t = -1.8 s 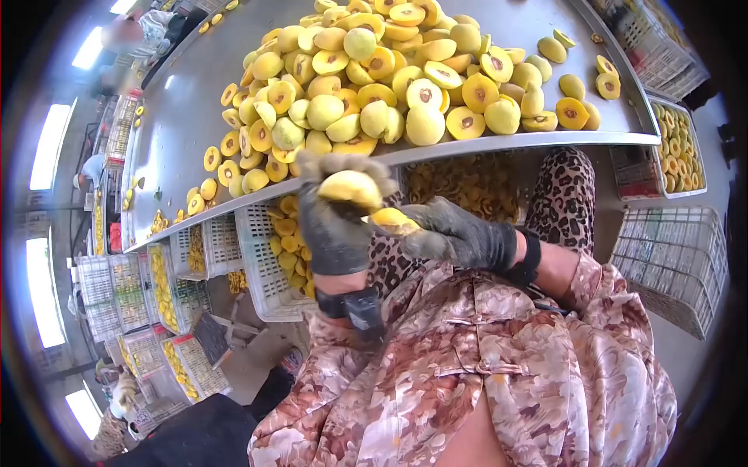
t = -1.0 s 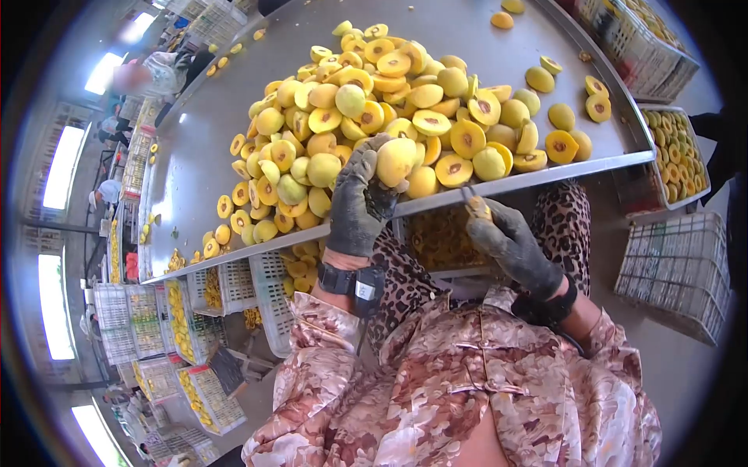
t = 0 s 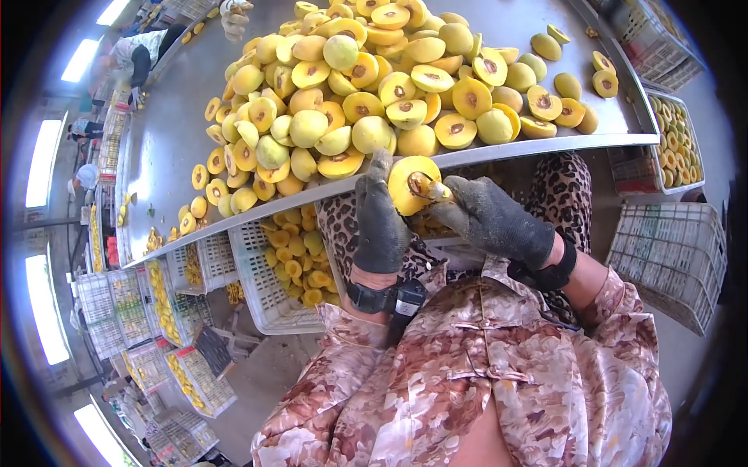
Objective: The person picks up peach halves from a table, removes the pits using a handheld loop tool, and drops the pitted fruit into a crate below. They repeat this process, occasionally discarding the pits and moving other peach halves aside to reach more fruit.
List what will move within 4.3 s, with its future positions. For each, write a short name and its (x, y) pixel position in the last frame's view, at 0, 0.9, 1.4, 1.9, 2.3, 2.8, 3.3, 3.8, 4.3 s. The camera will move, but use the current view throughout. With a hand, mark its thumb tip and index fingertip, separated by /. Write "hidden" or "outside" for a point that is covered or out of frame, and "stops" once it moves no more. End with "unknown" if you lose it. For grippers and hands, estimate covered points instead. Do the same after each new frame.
loop pitting tool: (434, 189) (422, 259) (460, 204) (429, 185) (390, 166) (427, 199) (456, 51) outside (449, 35)
yellow peach half: (413, 184) (388, 217) hidden hidden hidden hidden hidden hidden hidden
yellow peach half: (362, 107) (362, 107) (350, 113) (333, 122) (362, 158) (416, 179) hidden hidden hidden
pile of peach halves: (368, 88) (368, 88) (368, 88) (368, 88) (368, 88) (368, 88) (368, 88) (394, 100) (374, 100)
left hand: (372, 156)/(404, 153) (318, 182)/(372, 197) (365, 115)/(366, 88) (322, 117)/(329, 104) (313, 159)/(351, 130) (366, 133)/(419, 154) (237, 81)/(255, 64) (341, 19)/(344, 19) (427, 92)/(416, 49)
right hand: (433, 208)/(437, 200) (426, 282)/(403, 252) (463, 211)/(476, 210) (430, 207)/(424, 196) (384, 185)/(383, 185) (426, 207)/(397, 201) (460, 61)/(453, 56) (376, 8)/(375, 9) (453, 39)/(446, 23)

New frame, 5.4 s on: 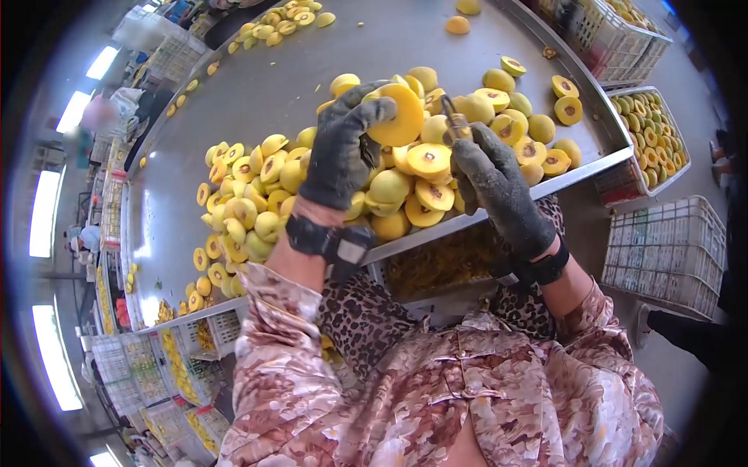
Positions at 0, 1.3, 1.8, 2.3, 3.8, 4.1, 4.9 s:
loop pitting tool: (457, 125) (365, 256) (375, 272) (374, 294) (436, 277) (396, 264) (351, 213)
yellow peach half: (394, 114) (344, 246) (353, 258) (352, 281) hidden hidden hidden
yellow peach half: hidden hidden hidden hidden hidden (290, 169) (340, 239)
left hand: (381, 109)/(392, 90) (295, 241)/(326, 223) (303, 248)/(338, 235) (295, 268)/(343, 257) (316, 165)/(311, 144) (283, 175)/(285, 164) (292, 232)/(320, 208)
right hand: (456, 156)/(452, 157) (363, 278)/(369, 267) (372, 289)/(365, 286) (370, 307)/(358, 302) (437, 285)/(449, 282) (393, 279)/(396, 266) (350, 234)/(358, 232)

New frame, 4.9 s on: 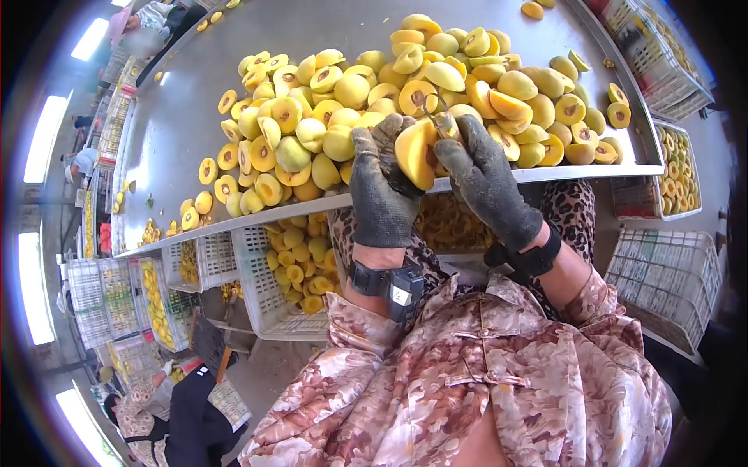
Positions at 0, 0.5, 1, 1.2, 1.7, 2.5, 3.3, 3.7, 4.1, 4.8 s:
loop pitting tool: (444, 124) (449, 189) (461, 211) (453, 208) (466, 208) (484, 208) (417, 187) (431, 211) (432, 226) (433, 259)
yellow peach half: (416, 153) (424, 182) (441, 196) (435, 183) (487, 219) hidden hidden hidden hidden hidden
yellow peach half: (418, 98) (418, 98) (418, 98) (418, 98) (418, 98) (424, 94) (396, 182) (408, 201) (411, 216) (418, 253)
left hand: (363, 131)/(399, 114) (391, 147)/(421, 152) (415, 152)/(441, 158) (373, 167)/(422, 153) (453, 165)/(484, 184) (423, 97)/(391, 79) (348, 171)/(378, 147) (364, 174)/(411, 169) (474, 216)/(466, 219) (364, 178)/(410, 212)
right hand: (438, 145)/(444, 147) (452, 211)/(451, 195) (461, 234)/(448, 217) (451, 222)/(435, 206) (455, 254)/(425, 213) (482, 221)/(485, 220) (414, 200)/(421, 202) (426, 224)/(422, 205) (470, 258)/(452, 264) (440, 280)/(432, 291)

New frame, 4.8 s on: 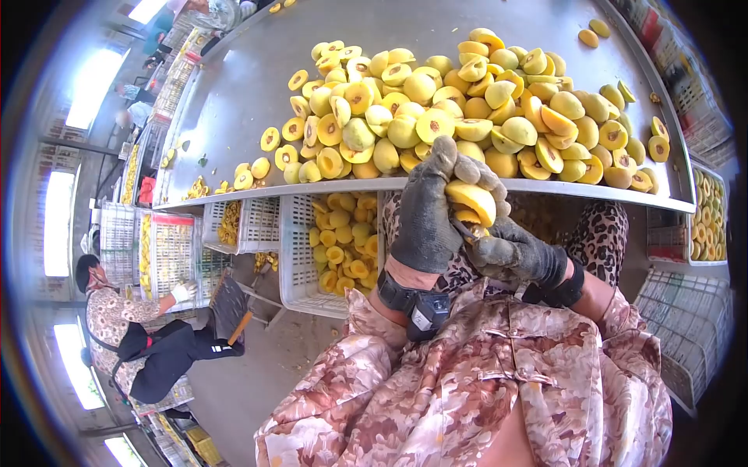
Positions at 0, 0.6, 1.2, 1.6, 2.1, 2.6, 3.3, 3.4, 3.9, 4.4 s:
loop pitting tool: (477, 231) (526, 215) (474, 175) (473, 176) (510, 240) (516, 207) (486, 182) (487, 181) (496, 192) (536, 223)
yellow peach half: hidden (366, 89) (439, 145) (458, 152) (447, 191) hidden hidden hidden hidden hidden
yellow peach half: (435, 126) (435, 126) (435, 126) (435, 126) (435, 126) (439, 119) (472, 166) (476, 167) (490, 170) (434, 198)
left hand: (432, 145)/(465, 181) (368, 101)/(358, 76) (395, 129)/(436, 115) (430, 135)/(455, 128) (405, 151)/(442, 172) (441, 128)/(434, 100) (441, 148)/(458, 143) (445, 148)/(471, 146) (451, 144)/(482, 148) (397, 157)/(424, 176)
right hand: (481, 248)/(471, 265) (533, 218)/(535, 237) (478, 197)/(481, 182) (463, 191)/(460, 175) (500, 259)/(497, 255) (512, 218)/(514, 220) (479, 196)/(480, 196) (482, 194)/(483, 192) (489, 196)/(477, 206) (543, 234)/(529, 258)

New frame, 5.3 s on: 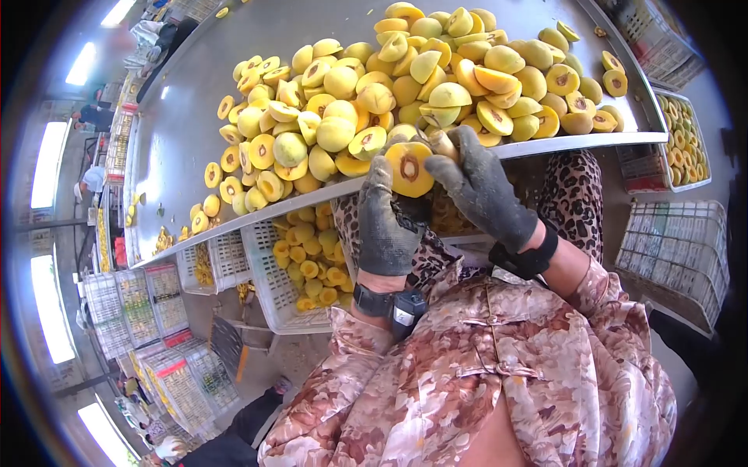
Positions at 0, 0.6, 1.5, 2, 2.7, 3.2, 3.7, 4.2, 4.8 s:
loop pitting tool: (441, 144) (425, 183) (458, 185) (472, 185) (417, 157) (446, 173) (470, 188) (459, 149) (421, 155)
yellow peach half: (409, 168) (406, 169) (435, 216) hidden hidden hidden hidden hidden hidden
yellow peach half: hidden hidden hidden hidden (394, 151) (453, 178) hidden hidden hidden
yellow peach half: hidden hidden hidden hidden hidden hidden hidden (351, 80) (400, 141)
left hand: (402, 173)/(393, 143) (352, 157)/(393, 137) (385, 155)/(425, 187) (396, 116)/(384, 88) (350, 151)/(383, 117) (399, 133)/(447, 153) (337, 109)/(328, 85) (331, 86)/(340, 59) (357, 134)/(384, 107)
right hand: (433, 155)/(440, 149) (422, 195)/(425, 188) (437, 248)/(412, 234) (475, 195)/(482, 201) (410, 176)/(401, 172) (463, 206)/(438, 207) (471, 195)/(485, 199) (455, 171)/(447, 175) (410, 170)/(399, 173)

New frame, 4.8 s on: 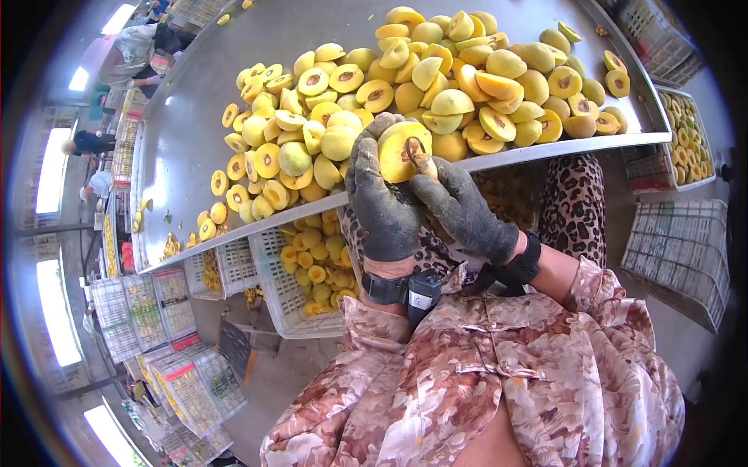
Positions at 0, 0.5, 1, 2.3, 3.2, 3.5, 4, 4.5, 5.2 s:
loop pitting tool: (424, 165) (432, 169) hidden (445, 146) (443, 172) (464, 187) (489, 207) (501, 146) (413, 139)
yellow peach half: (403, 152) (419, 145) (494, 240) hidden hidden hidden hidden hidden hidden
yellow peach half: hidden hidden hidden (384, 102) (435, 149) (468, 215) hidden hidden hidden
yellow peach half: hidden hidden hidden hidden hidden hidden hidden (384, 13) (396, 116)
left hand: (360, 146)/(387, 118) (365, 127)/(411, 124) (460, 222)/(476, 201) (384, 104)/(385, 79) (384, 131)/(424, 130) (421, 156)/(459, 184) (305, 73)/(305, 66) (386, 13)/(389, 12) (345, 103)/(387, 91)
right hand: (414, 180)/(403, 183) (428, 188)/(413, 169) (466, 272)/(417, 224) (447, 165)/(445, 167) (441, 187)/(429, 177) (462, 236)/(430, 222) (495, 216)/(500, 210) (498, 162)/(500, 163) (411, 155)/(400, 145)

